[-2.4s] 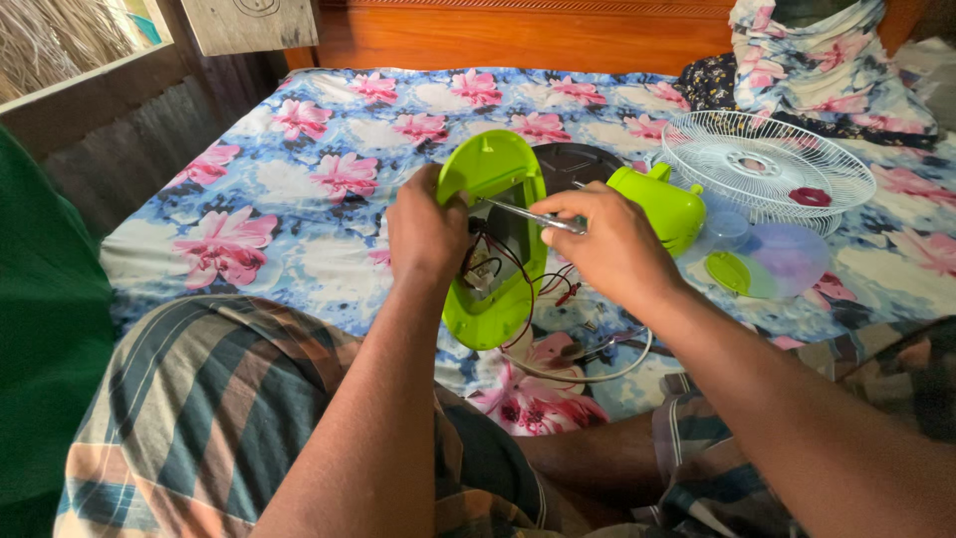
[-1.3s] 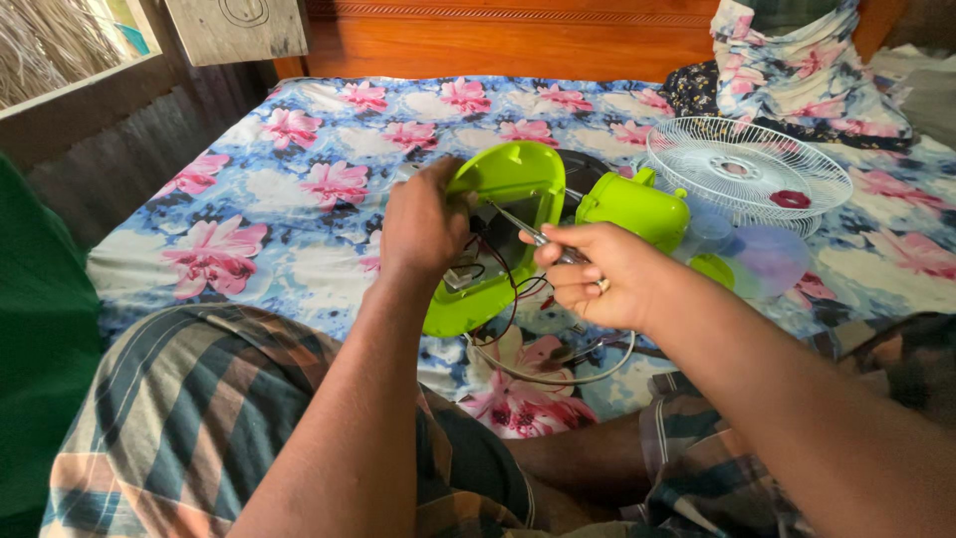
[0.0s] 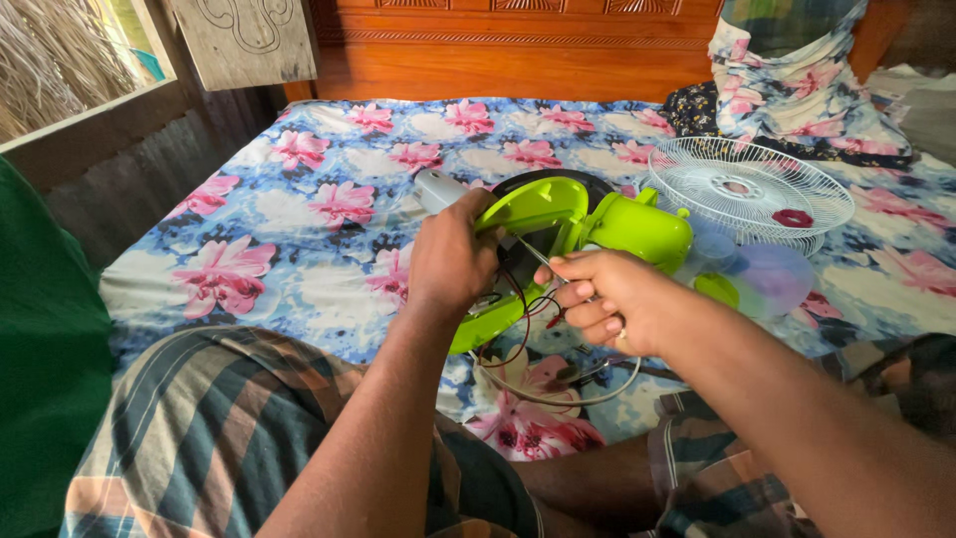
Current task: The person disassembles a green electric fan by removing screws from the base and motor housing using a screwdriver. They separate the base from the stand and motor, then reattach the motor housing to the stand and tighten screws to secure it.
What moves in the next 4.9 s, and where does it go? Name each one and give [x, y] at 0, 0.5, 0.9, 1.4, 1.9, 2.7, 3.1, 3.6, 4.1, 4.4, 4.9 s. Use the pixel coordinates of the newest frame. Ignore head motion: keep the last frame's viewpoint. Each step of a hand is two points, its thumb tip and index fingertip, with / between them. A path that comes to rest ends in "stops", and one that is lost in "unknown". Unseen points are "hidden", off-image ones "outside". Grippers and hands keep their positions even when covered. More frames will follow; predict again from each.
green fan base with grey stand: [511, 259] [516, 260] [513, 263] [521, 264] [518, 261] [518, 262] [518, 264] [509, 267] [498, 259] [486, 242] [500, 232]
metal screwdriver with clear handle: [562, 273] [565, 275] [564, 279] [570, 298] [565, 276] [568, 293] [572, 285] [565, 294] [625, 280] [629, 280] [618, 291]
left hand: [496, 232]/[495, 211] [496, 236]/[499, 211] [495, 237]/[499, 210] [503, 236]/[501, 218] [507, 241]/[501, 220] [502, 239]/[498, 216] [504, 242]/[501, 220] [498, 239]/[485, 222] [471, 216]/[465, 218] [412, 192]/[428, 195] [404, 180]/[447, 175]
right hand: [562, 270]/[556, 283] [556, 278]/[551, 292] [547, 269]/[551, 287] [554, 267]/[553, 286] [552, 266]/[558, 286] [549, 263]/[552, 285] [551, 269]/[547, 286] [545, 259]/[546, 283] [600, 252]/[606, 262] [607, 259]/[604, 263] [597, 266]/[593, 273]

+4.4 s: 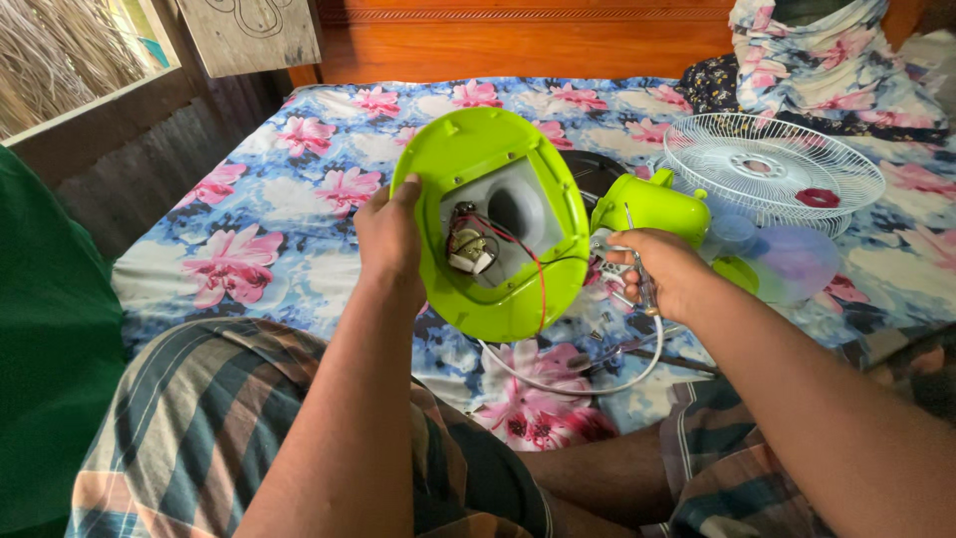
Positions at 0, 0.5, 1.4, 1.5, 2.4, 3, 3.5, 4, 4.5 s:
green fan base with grey stand: [490, 224] [504, 213] [448, 187] [420, 191] [467, 238] [512, 246] [515, 256] stops
metal screwdriver with clear handle: [639, 262] [627, 273] [609, 277] [583, 253] [524, 336] [584, 216] [576, 228] [582, 226] [591, 245]
small silver screw: hidden hidden hidden hidden hidden [531, 225] [535, 220] [539, 215] [544, 211]
left hand: [413, 174]/[430, 177] [404, 161]/[448, 155] [416, 192]/[412, 139] [409, 185]/[399, 132] [448, 222]/[448, 171] [512, 234]/[509, 199] [510, 229]/[514, 204] [519, 233]/[518, 210] [504, 226]/[506, 203]
right hand: [616, 240]/[613, 244] [605, 247]/[601, 255] [576, 256]/[581, 258] [555, 260]/[563, 267] [503, 359]/[506, 358] [543, 231]/[541, 224] [536, 229]/[533, 228] [542, 233]/[540, 232] [562, 215]/[557, 221]

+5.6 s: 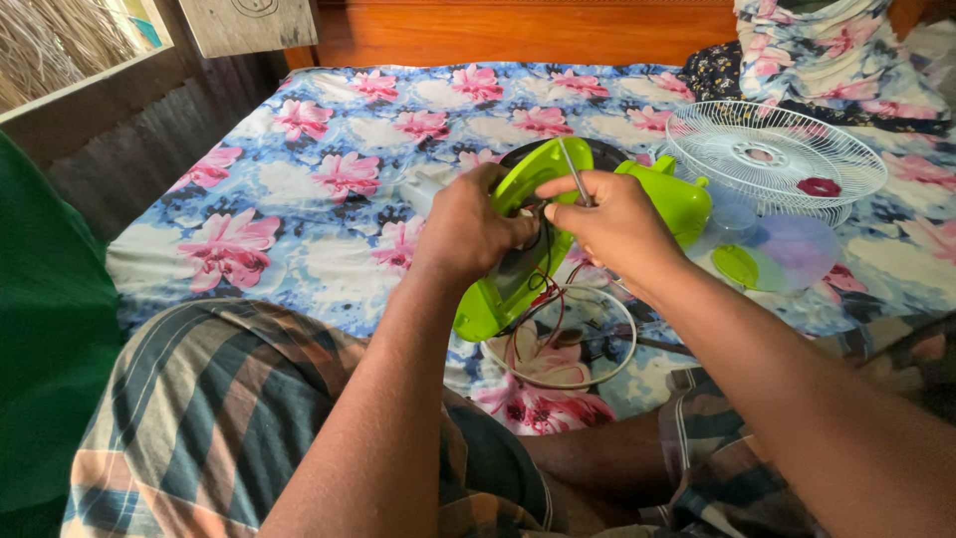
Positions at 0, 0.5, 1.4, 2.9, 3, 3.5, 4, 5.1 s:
green fan base with grey stand: [518, 239] [525, 243] [517, 242] [490, 233] [493, 232] [495, 232] [501, 208] [542, 214]
metal screwdriver with clear handle: [586, 200] [583, 200] [583, 217] [580, 274] [578, 277] [581, 269] [609, 215] [587, 223]
left hand: [534, 227]/[513, 186] [538, 240]/[526, 188] [529, 231]/[512, 187] [484, 214]/[466, 192] [484, 215]/[469, 191] [483, 218]/[476, 190] [414, 167]/[437, 172] [476, 180]/[502, 183]
right hand: [551, 215]/[544, 200] [546, 221]/[547, 212] [558, 245]/[550, 232] [574, 257]/[569, 242] [570, 262]/[565, 243] [576, 251]/[578, 229] [597, 205]/[612, 182] [538, 189]/[548, 209]

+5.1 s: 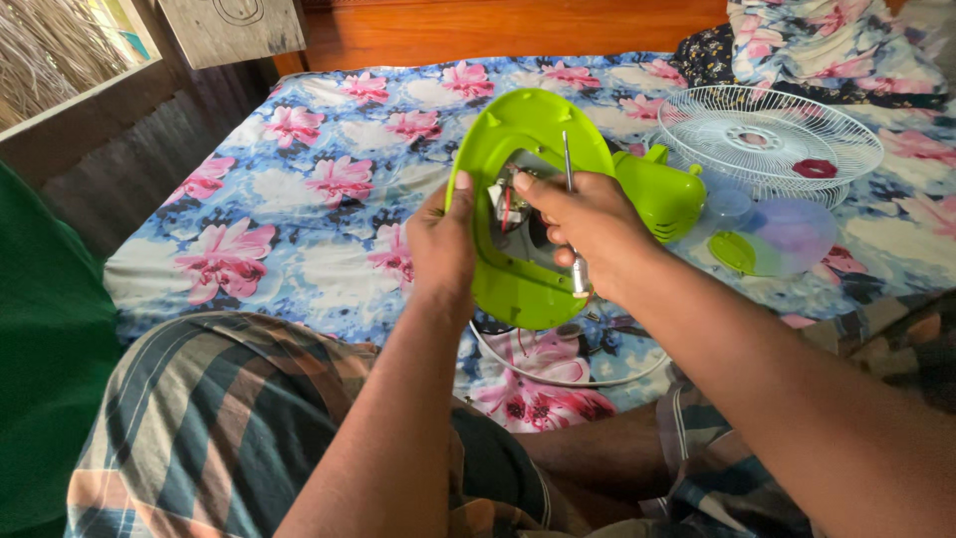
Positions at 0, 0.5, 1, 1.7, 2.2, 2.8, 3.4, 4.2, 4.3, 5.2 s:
green fan base with grey stand: [529, 209] [539, 221] [530, 220] [499, 202] [505, 203] [521, 210] [518, 215] [510, 215] [503, 217] [498, 226]
metal screwdriver with clear handle: [574, 217] [578, 221] [578, 231] [602, 210] [573, 209] [535, 232] [605, 250] [592, 233] [593, 224] [590, 236]
left hand: [461, 178]/[488, 180] [486, 190]/[505, 190] [473, 187]/[496, 187] [422, 183]/[444, 177] [433, 182]/[457, 178] [457, 184]/[481, 187] [452, 184]/[475, 185] [450, 179]/[463, 177] [454, 178]/[459, 170] [461, 181]/[456, 175]
right hand: [523, 185]/[534, 204] [528, 206]/[539, 211] [530, 227]/[540, 230] [562, 200]/[567, 195] [529, 218]/[537, 219] [510, 252]/[512, 250] [570, 209]/[583, 219] [599, 217]/[584, 211] [592, 204]/[578, 201] [566, 194]/[560, 186]

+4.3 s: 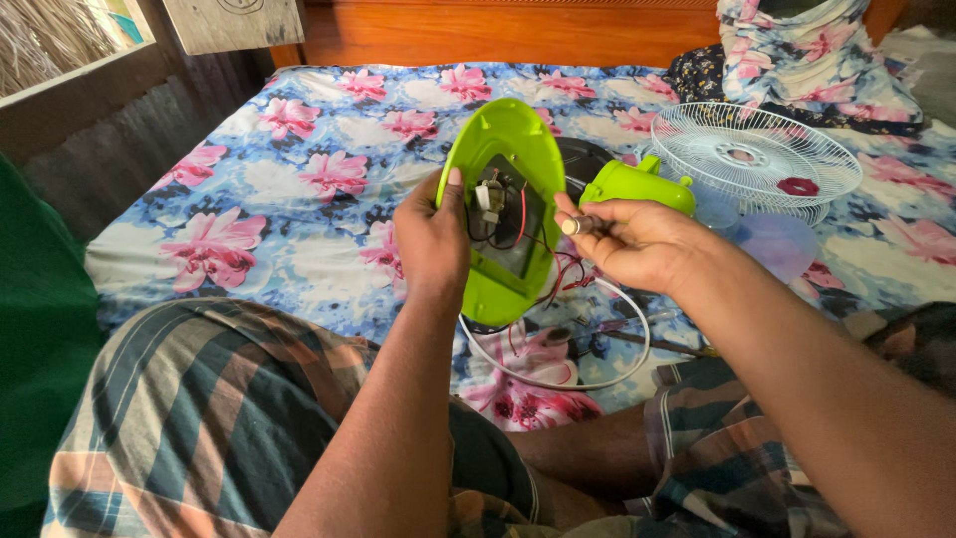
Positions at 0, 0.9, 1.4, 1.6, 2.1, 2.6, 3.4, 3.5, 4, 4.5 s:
green fan base with grey stand: [502, 212] [497, 222] [509, 223] [515, 224] [528, 228] [528, 228] [533, 230] [534, 231] [517, 226] [513, 226]
metal screwdriver with clear handle: [589, 224] [586, 235] [581, 215] [592, 204] [580, 194] [578, 195] [592, 195] [592, 198] [616, 195] [567, 201]
left hand: [456, 171]/[460, 164] [463, 175]/[457, 169] [488, 177]/[484, 167] [496, 182]/[495, 174] [520, 192]/[519, 179] [519, 190]/[519, 178] [535, 216]/[526, 199] [535, 216]/[528, 199] [491, 202]/[484, 187] [492, 199]/[482, 188]
right hand: [588, 205]/[575, 202] [564, 193]/[559, 185] [558, 170]/[550, 178] [559, 190]/[552, 186] [543, 206]/[541, 203] [542, 207]/[540, 205] [549, 209]/[550, 209] [550, 212]/[548, 210] [602, 177]/[584, 148] [586, 211]/[565, 195]

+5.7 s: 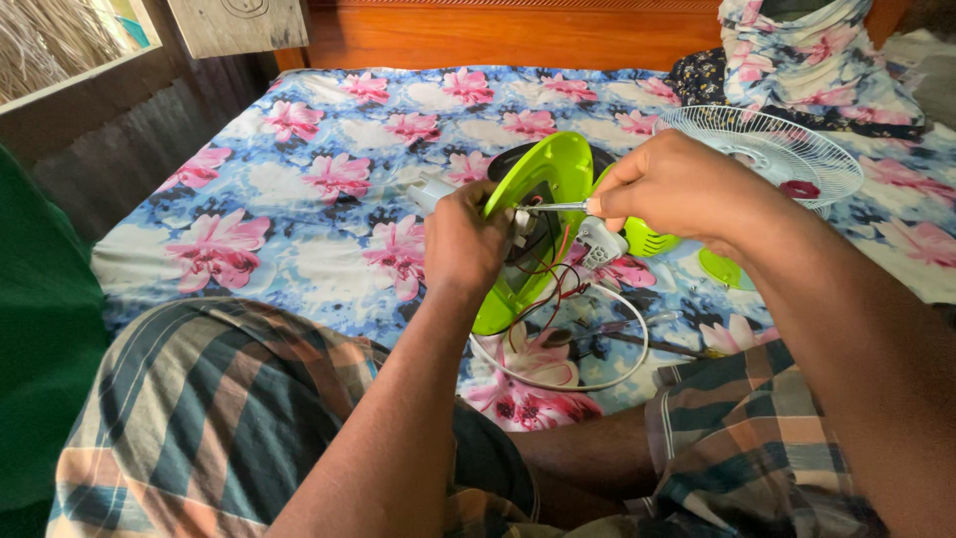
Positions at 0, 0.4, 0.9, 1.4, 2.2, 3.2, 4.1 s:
green fan base with grey stand: [527, 232] [534, 230] [533, 236] [539, 237] [546, 236] stops
metal screwdriver with clear handle: [583, 206] [588, 206] [593, 214] [604, 232] [618, 238] [609, 241] [619, 257]
left hand: [507, 212]/[501, 192] [513, 206]/[505, 187] [516, 209]/[508, 191] [523, 214]/[516, 191] [538, 220]/[536, 196] [544, 222]/[535, 196] [536, 220]/[534, 194]
right hand: [602, 210]/[610, 221] [593, 221]/[592, 205] [592, 229]/[591, 213] [597, 230]/[598, 234] [618, 224]/[604, 242] [623, 250]/[614, 240] [601, 246]/[595, 259]

